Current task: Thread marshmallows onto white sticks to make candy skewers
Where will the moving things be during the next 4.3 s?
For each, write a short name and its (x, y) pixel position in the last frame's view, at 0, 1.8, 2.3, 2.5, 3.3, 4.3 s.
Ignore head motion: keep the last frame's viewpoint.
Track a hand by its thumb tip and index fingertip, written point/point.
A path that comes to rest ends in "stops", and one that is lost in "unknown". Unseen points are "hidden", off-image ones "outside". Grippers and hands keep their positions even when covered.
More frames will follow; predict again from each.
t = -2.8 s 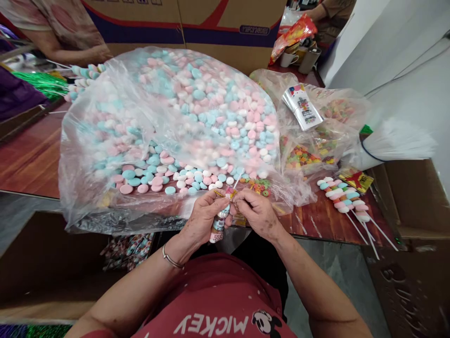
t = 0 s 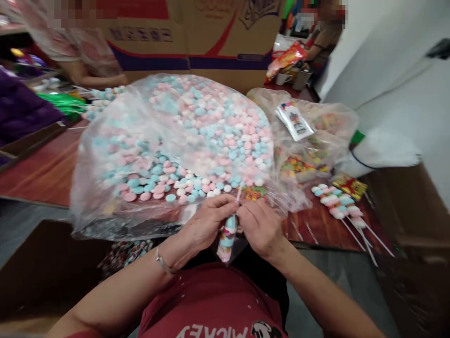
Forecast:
clear printed candy wrapper: (214, 208) (214, 208) (214, 208) (214, 208) (221, 212) (225, 216)
left hand: (243, 204)/(239, 208) (142, 245)/(147, 239) (219, 212)/(228, 206) (212, 199)/(221, 193) (214, 202)/(221, 200) (221, 209)/(226, 200)
right hand: (241, 216)/(234, 213) (243, 205)/(237, 201) (243, 202)/(236, 200) (235, 203)/(235, 206) (232, 207)/(232, 209) (234, 202)/(234, 208)

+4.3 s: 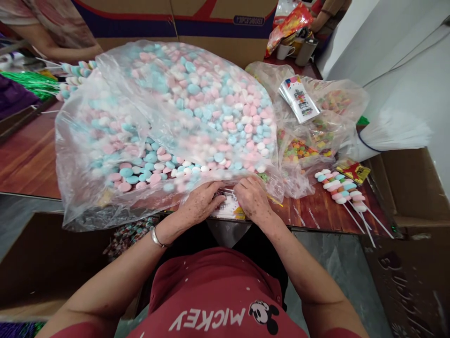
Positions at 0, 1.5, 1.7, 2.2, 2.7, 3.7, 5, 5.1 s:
clear printed candy wrapper: (226, 204) (241, 196) (245, 200) (264, 215) (258, 218) (289, 223) (271, 238) (268, 235)
pink and white marshmallow skewer: (335, 192) (335, 192) (335, 192) (335, 192) (334, 193) (301, 189) (265, 213) (262, 212)
left hand: (222, 197)/(227, 187) (234, 199)/(232, 196) (238, 201)/(234, 208) (248, 211)/(246, 219) (248, 214)/(247, 224) (275, 220)/(277, 225) (256, 232)/(255, 241) (254, 229)/(254, 238)
right hand: (235, 189)/(236, 195) (245, 197)/(242, 200) (250, 198)/(244, 198) (274, 210)/(268, 217) (348, 214)/(342, 215) (303, 216)/(297, 217) (277, 203)/(271, 200) (274, 204)/(267, 202)

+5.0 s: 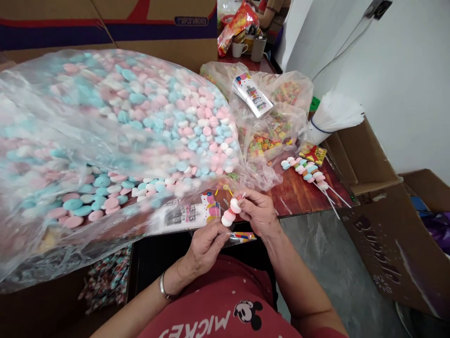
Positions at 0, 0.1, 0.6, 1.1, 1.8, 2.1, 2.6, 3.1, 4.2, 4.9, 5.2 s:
clear printed candy wrapper: (236, 238) (234, 234) (233, 235) (233, 236) (235, 230) (233, 228) (232, 227) (233, 227) (229, 227) (223, 233) (227, 235)
pink and white marshmallow skewer: (231, 212) (228, 212) (230, 211) (230, 211) (233, 207) (228, 207) (228, 205) (228, 205) (222, 207) (219, 198) (231, 191)
blue and white marshmallow piece: (285, 164) (285, 164) (285, 164) (286, 166) (256, 185) (246, 186) (244, 187) (242, 188) (231, 195) (223, 184) (239, 173)
left hand: (227, 233)/(228, 242) (225, 231)/(226, 239) (222, 230)/(225, 238) (223, 231)/(225, 238) (225, 226)/(229, 231) (221, 225)/(225, 232) (221, 224)/(225, 231) (221, 224)/(225, 231) (218, 225)/(222, 232) (221, 224)/(221, 233) (222, 230)/(221, 241)
right hand: (237, 201)/(235, 198) (235, 203)/(232, 201) (273, 175)/(266, 169) (285, 167)/(281, 167) (257, 186)/(257, 179) (247, 187)/(248, 180) (247, 187)/(247, 181) (245, 190)/(243, 183) (238, 201)/(229, 186) (220, 212)/(215, 201) (234, 192)/(229, 187)

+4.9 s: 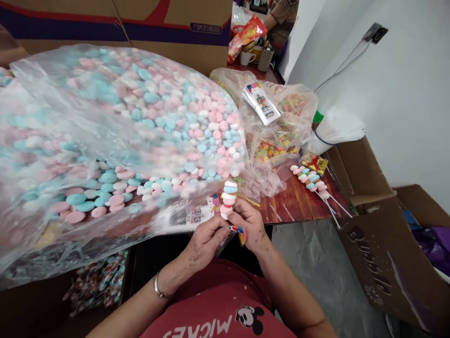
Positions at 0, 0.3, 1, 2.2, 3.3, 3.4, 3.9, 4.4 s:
clear printed candy wrapper: (229, 237) (234, 239) (225, 237) (196, 226) (196, 229) (197, 229) (201, 223) (202, 225)
pink and white marshmallow skewer: (228, 202) (242, 196) (232, 185) (241, 203) (240, 209) (241, 209) (241, 215) (239, 217)
blue and white marshmallow piece: (231, 188) (248, 178) (238, 166) (225, 206) (225, 211) (226, 212) (227, 219) (225, 222)
left hand: (227, 227)/(227, 237) (229, 233)/(228, 245) (224, 224)/(225, 233) (201, 218)/(200, 229) (203, 220)/(199, 237) (204, 219)/(199, 236) (208, 224)/(196, 236) (206, 222)/(195, 232)
right hand: (229, 215)/(223, 205) (244, 197)/(237, 191) (227, 210)/(221, 204) (268, 202)/(258, 201) (269, 205)/(259, 202) (269, 206)/(260, 203) (265, 208)/(261, 207) (263, 209)/(257, 210)

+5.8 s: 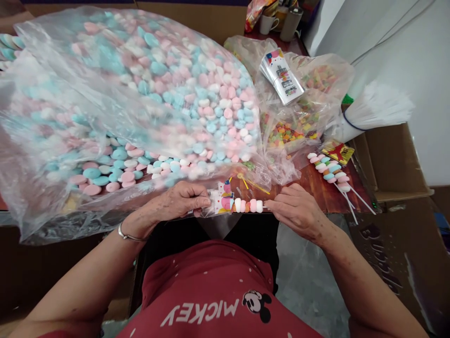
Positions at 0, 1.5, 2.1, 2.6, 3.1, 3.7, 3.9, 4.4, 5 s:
clear printed candy wrapper: (207, 206) (207, 200) (206, 194) (195, 173) (202, 163) (200, 162) (205, 151) (192, 156) (204, 158)
pink and white marshmallow skewer: (244, 206) (238, 209) (233, 205) (242, 199) (243, 199) (229, 197) (226, 195) (219, 196) (217, 196)
blue and white marshmallow piece: (230, 204) (225, 205) (222, 199) (229, 188) (231, 186) (223, 181) (220, 179) hidden hidden
left hand: (214, 204)/(199, 212) (214, 196)/(201, 208) (214, 198)/(208, 200) (197, 164)/(221, 174) (216, 201)/(225, 178) (226, 180)/(227, 179) (224, 181)/(229, 181) (181, 144)/(204, 143) (216, 161)/(223, 163)
right hand: (271, 206)/(265, 207) (264, 215)/(256, 215) (256, 214)/(250, 217) (260, 214)/(254, 221) (260, 214)/(256, 224) (244, 218)/(236, 223) (233, 217)/(227, 226) (230, 217)/(224, 226) (221, 221)/(218, 231)

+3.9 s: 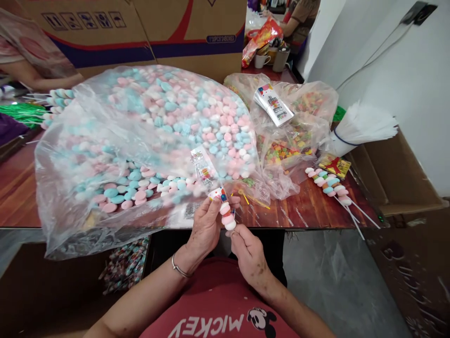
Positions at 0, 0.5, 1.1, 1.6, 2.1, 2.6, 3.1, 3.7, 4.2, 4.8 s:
clear printed candy wrapper: (206, 172) (195, 176) (205, 178) (210, 177) (204, 181) (208, 189) (202, 189) (206, 187) (200, 195) (199, 240)
pink and white marshmallow skewer: (226, 210) (220, 211) (218, 212) (227, 201) (217, 210) (216, 200) (207, 197) (209, 191) (203, 196) (198, 241)
blue and white marshmallow piece: (221, 195) hidden hidden hidden hidden hidden hidden hidden hidden (182, 249)
left hand: (223, 197)/(228, 197) (186, 168)/(205, 165) (215, 180)/(222, 181) (224, 203)/(230, 198) (219, 182)/(221, 178) (200, 187)/(215, 182) (212, 178)/(210, 181) (230, 198)/(236, 199) (227, 198)/(235, 192) (217, 233)/(217, 229)
right hand: (233, 231)/(227, 242) (230, 231)/(225, 242) (221, 235)/(219, 246) (235, 221)/(229, 227) (222, 228)/(222, 240) (229, 222)/(229, 233) (226, 228)/(221, 232) (227, 214)/(226, 221) unknown

